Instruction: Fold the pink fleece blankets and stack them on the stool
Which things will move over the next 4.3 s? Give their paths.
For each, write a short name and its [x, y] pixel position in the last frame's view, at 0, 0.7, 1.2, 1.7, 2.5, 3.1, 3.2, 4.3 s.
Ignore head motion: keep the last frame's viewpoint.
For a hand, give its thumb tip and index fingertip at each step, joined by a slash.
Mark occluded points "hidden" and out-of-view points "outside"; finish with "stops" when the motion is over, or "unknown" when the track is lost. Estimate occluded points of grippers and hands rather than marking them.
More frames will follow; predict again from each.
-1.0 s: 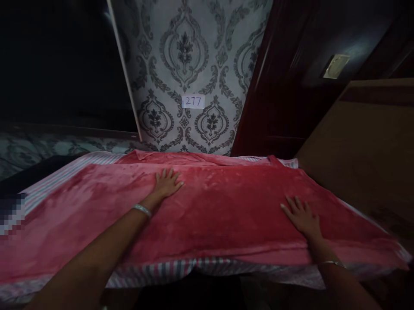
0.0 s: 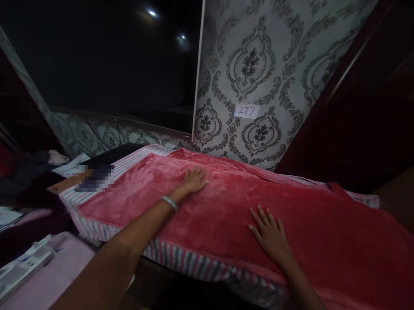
pink fleece blanket: [243, 215] [243, 215] [237, 211] [249, 214] [258, 226] [262, 226] [262, 225] [269, 227]
left hand: [207, 183]/[205, 173] [156, 173]/[155, 168] [133, 178]/[129, 178] [156, 164]/[155, 161] [220, 229]/[221, 209] [219, 268]/[238, 246] [217, 264]/[236, 246] [234, 259]/[244, 246]
right hand: [251, 225]/[250, 211] [251, 229]/[250, 213] [251, 229]/[250, 213] [249, 226]/[248, 211] [249, 223]/[249, 209] [247, 207]/[245, 196] [240, 198]/[239, 186] [236, 170]/[236, 173]

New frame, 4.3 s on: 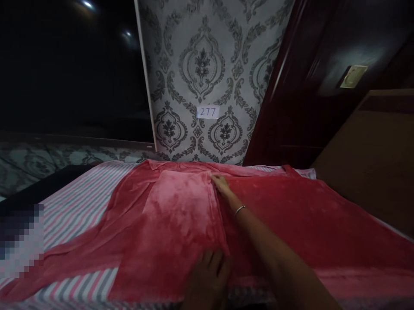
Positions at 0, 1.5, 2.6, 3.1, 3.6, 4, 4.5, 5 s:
left hand: [223, 278]/[230, 260] [186, 188]/[183, 179] [190, 195]/[191, 192] [187, 278]/[191, 257] [170, 286]/[169, 246] [164, 271]/[165, 240] [144, 261]/[156, 245] [145, 276]/[159, 251]
right hand: [210, 175]/[210, 177] [203, 189]/[208, 180] [232, 252]/[230, 245] [234, 282]/[223, 248] [231, 246]/[220, 227] [230, 243]/[221, 224] [241, 246]/[226, 237] [241, 268]/[229, 260]

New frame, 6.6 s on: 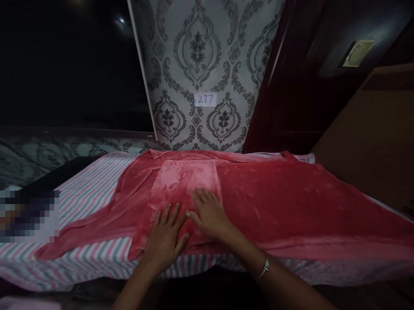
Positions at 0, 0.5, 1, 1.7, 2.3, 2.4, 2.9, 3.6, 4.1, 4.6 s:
left hand: [187, 233]/[189, 214] [190, 233]/[190, 211] [167, 234]/[167, 217] [179, 232]/[180, 214] [195, 240]/[195, 219] [195, 240]/[195, 219] [196, 238]/[193, 218] [179, 214]/[179, 198] stops
right hand: [188, 216]/[191, 195] [193, 220]/[195, 202] [195, 226]/[194, 209] [198, 227]/[196, 212] [196, 226]/[193, 210] [197, 225]/[193, 210] [187, 212]/[184, 197] [194, 215]/[195, 200] [186, 194]/[188, 180] [199, 188]/[205, 178]

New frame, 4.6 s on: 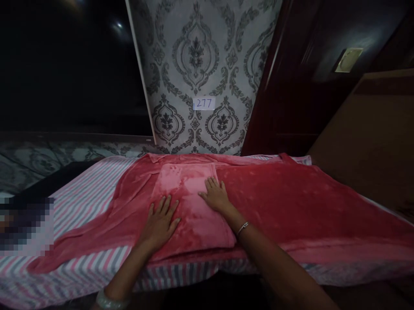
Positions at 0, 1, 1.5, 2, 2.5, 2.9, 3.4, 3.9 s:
left hand: [178, 218]/[178, 202] [184, 183]/[181, 175] stops
right hand: [199, 191]/[205, 180] [203, 176]/[208, 169] [212, 188]/[215, 177] [181, 238]/[185, 214] [213, 234]/[215, 214] [216, 230]/[217, 212] [181, 202]/[184, 186] [210, 196]/[216, 183]

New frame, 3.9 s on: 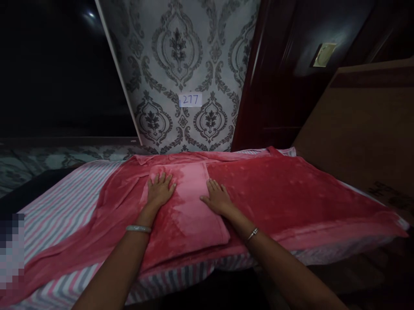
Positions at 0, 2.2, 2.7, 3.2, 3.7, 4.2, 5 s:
pink fleece blanket: [233, 196] [213, 191] [214, 194] [216, 189] [218, 200] stops
right hand: [202, 196]/[207, 182] [374, 214]/[378, 210] [359, 203]/[358, 202] [326, 171]/[337, 163] [258, 220]/[255, 197] [266, 215]/[259, 211] [251, 230]/[241, 218]

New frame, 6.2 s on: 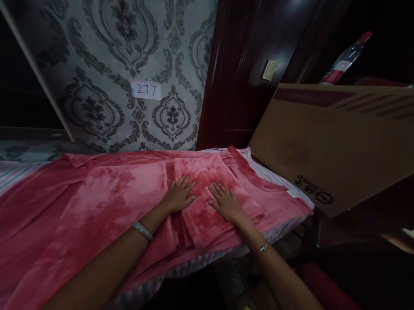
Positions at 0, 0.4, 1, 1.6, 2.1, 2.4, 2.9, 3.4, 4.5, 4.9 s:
left hand: [196, 197]/[197, 184] [197, 197]/[197, 183] [193, 195]/[191, 180] [186, 187]/[185, 177] [183, 186]/[181, 176] [184, 186]/[182, 175] [183, 185]/[179, 173] [186, 187]/[183, 174] [187, 198]/[191, 177] [186, 198]/[190, 177]
right hand: [209, 201]/[209, 188] [227, 196]/[230, 186] [198, 180]/[198, 171] [220, 168]/[223, 169] [222, 168]/[223, 169] [225, 173]/[227, 168] [227, 175]/[232, 174] [231, 175]/[233, 176] [200, 226]/[193, 223] [195, 238]/[189, 218]

